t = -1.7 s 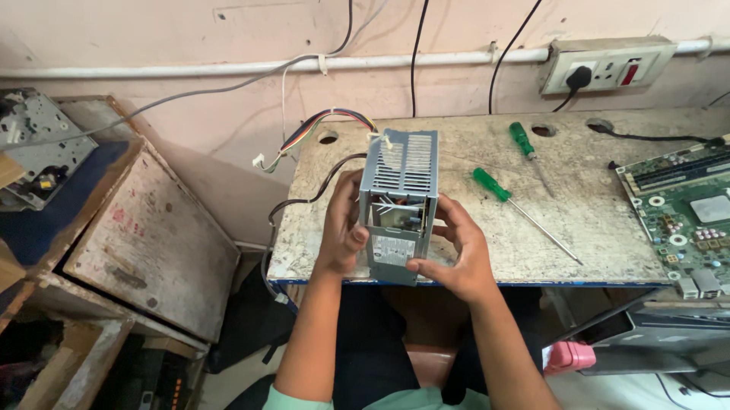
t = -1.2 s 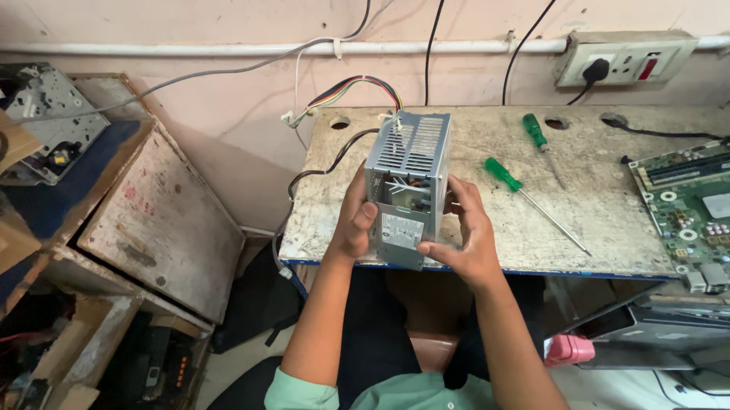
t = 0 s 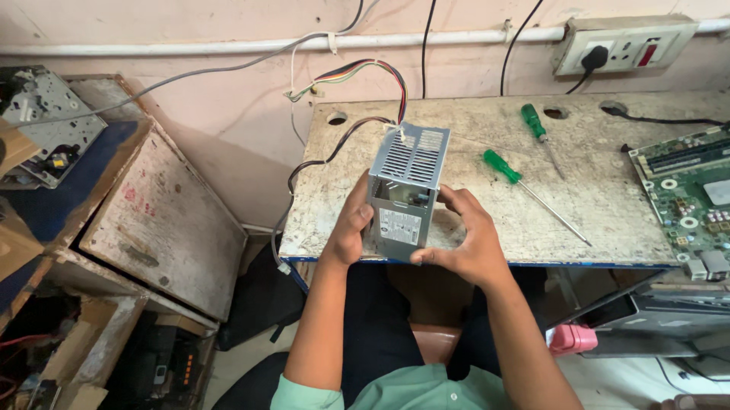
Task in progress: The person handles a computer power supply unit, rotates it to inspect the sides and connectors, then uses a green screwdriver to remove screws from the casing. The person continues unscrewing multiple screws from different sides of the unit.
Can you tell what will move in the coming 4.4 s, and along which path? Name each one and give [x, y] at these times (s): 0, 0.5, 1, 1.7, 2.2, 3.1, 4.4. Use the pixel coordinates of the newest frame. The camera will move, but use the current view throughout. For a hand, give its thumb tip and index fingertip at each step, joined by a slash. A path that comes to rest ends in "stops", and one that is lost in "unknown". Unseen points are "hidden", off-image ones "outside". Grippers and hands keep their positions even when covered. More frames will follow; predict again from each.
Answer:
grey metal power supply unit: [406, 194] [408, 193] [406, 194] [406, 204] [405, 205] [399, 217] [434, 177]
left hand: [368, 207]/[391, 166] [384, 219]/[394, 168] [373, 213]/[394, 169] [360, 225]/[386, 172] [377, 222]/[388, 172] [367, 219]/[384, 174] [399, 215]/[382, 172]
right hand: [409, 261]/[434, 186] [409, 254]/[434, 183] [410, 257]/[435, 186] [411, 273]/[438, 198] [461, 193]/[457, 157] [395, 179]/[367, 127] [457, 218]/[447, 175]

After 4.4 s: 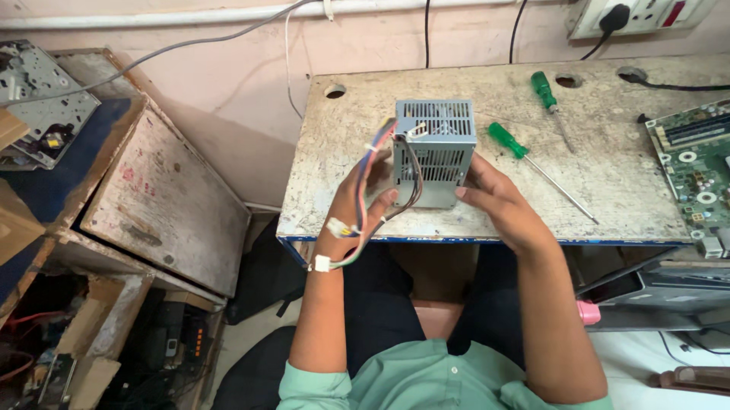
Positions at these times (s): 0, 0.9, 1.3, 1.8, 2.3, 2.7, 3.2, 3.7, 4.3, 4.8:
grey metal power supply unit: [433, 153] [439, 160] [430, 167] [453, 181] [451, 183] [444, 179] [449, 180] [453, 179] [469, 169] [460, 174]
left hand: [396, 193]/[378, 148] [417, 217]/[402, 165] [412, 232]/[389, 147] [422, 245]/[409, 166] [418, 243]/[408, 164] [414, 240]/[401, 161] [419, 232]/[403, 152] [446, 214]/[443, 122] [434, 183]/[457, 158] [441, 179]/[447, 163]
right hand: [458, 195]/[448, 150] [469, 169]/[457, 154] [466, 192]/[468, 144] [462, 212]/[504, 130] [453, 185]/[470, 147] [457, 179]/[465, 149] [436, 239]/[459, 153] [446, 248]/[467, 164] [514, 193]/[485, 154] [490, 174]/[484, 165]

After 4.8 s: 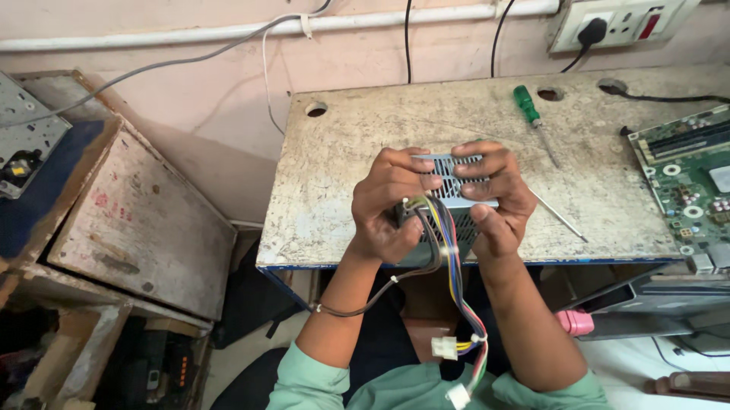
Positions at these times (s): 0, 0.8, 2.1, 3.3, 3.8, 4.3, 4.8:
grey metal power supply unit: [443, 207] [441, 214] [426, 195] [431, 203] stops
left hand: [422, 215]/[428, 196] [412, 222]/[424, 194] [455, 227]/[391, 178] [396, 255]/[387, 208] [398, 256]/[385, 209] [400, 259]/[390, 220] [389, 253]/[389, 205]
right hand: [474, 208]/[468, 196] [463, 226]/[472, 175] [402, 208]/[488, 171] [413, 218]/[445, 182] [410, 223]/[442, 182] [410, 228]/[444, 175] [429, 258]/[448, 175]

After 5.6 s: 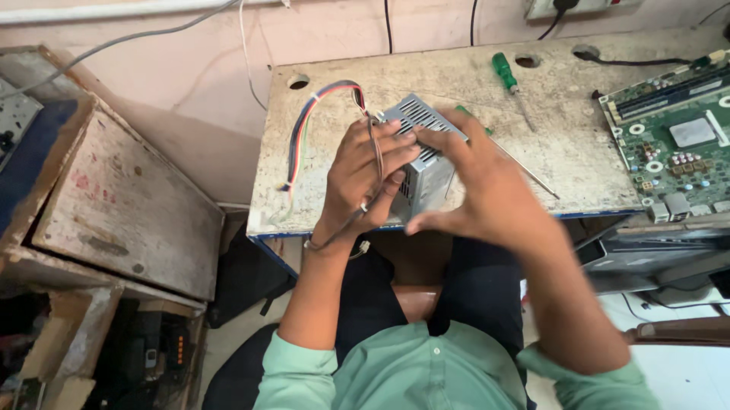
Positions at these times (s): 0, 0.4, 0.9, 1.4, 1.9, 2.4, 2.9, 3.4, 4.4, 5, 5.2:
grey metal power supply unit: [422, 157] [422, 156] [415, 163] [436, 141] [435, 142] [441, 139] [450, 133] [419, 158] [418, 181] [406, 180] [405, 177]
left hand: [405, 168]/[416, 150] [400, 163]/[415, 149] [374, 169]/[405, 151] [366, 172]/[366, 141] [391, 191]/[383, 147] [409, 192]/[384, 146] [424, 205]/[380, 144] [404, 209]/[361, 155] [397, 219]/[372, 146] [389, 218]/[362, 148] [388, 217]/[362, 148]

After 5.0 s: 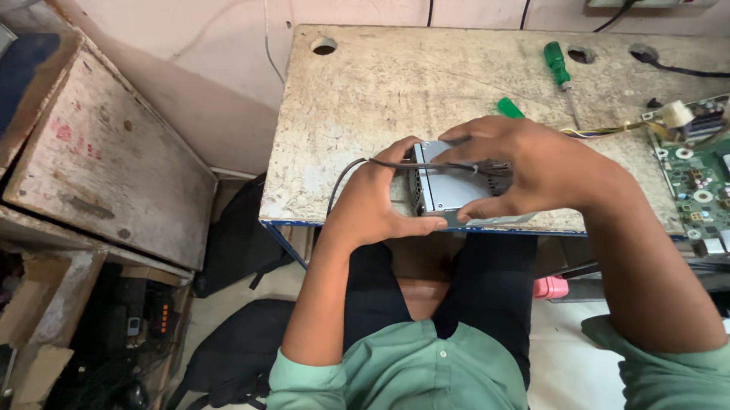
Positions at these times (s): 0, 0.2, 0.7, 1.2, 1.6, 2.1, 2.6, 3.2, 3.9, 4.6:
grey metal power supply unit: [468, 186] [468, 184] [472, 186] [477, 190] [479, 191] [472, 188] [463, 177] stops
green computer motherboard: [698, 177] [698, 177] [698, 177] [698, 177] [698, 177] [698, 177] [698, 177] [698, 177] outside outside
left hand: [440, 227]/[415, 140] [439, 225]/[415, 140] [438, 223]/[425, 148] [448, 231]/[431, 153] [448, 235]/[424, 139] [448, 227]/[447, 162] [429, 207]/[425, 153] [425, 204]/[419, 153] stops
right hand: [470, 220]/[444, 159] [469, 219]/[441, 165] [459, 220]/[442, 167] [470, 229]/[450, 154] [473, 232]/[456, 168] [472, 224]/[463, 141] [557, 219]/[563, 225] outside outside outside

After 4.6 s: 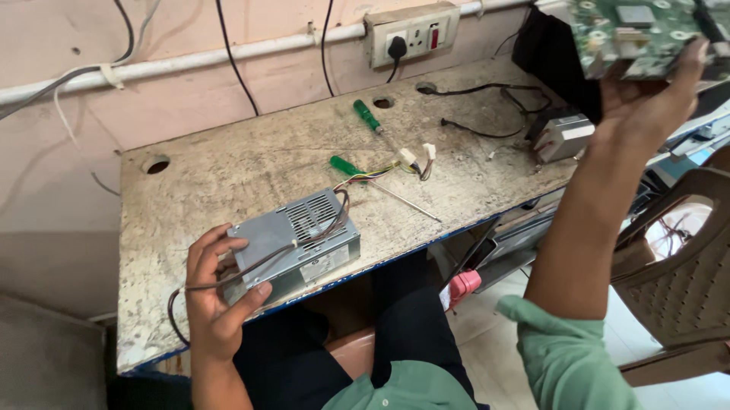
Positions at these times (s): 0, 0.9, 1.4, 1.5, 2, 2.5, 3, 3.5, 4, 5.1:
green computer motherboard: [644, 32] [595, 37] stops
long green-handled screwdriver: [382, 188] [382, 188] [382, 188] [380, 191] [352, 199] stops
left hand: [264, 285]/[244, 243] [267, 289]/[246, 244] [264, 289]/[245, 245] [264, 290]/[244, 246] [266, 293]/[243, 248] [281, 266]/[271, 275] [320, 229]/[292, 248] [277, 159]/[285, 152] [271, 175]/[265, 174] [246, 180]/[235, 189]
right hand: [697, 53]/[670, 39] [559, 96]/[572, 109] [426, 185]/[427, 170] [414, 200]/[414, 184] [361, 226]/[355, 194] [381, 209]/[379, 206] [391, 207]/[388, 199] [430, 177]/[429, 169] [370, 124]/[379, 105] [388, 130]/[402, 82]

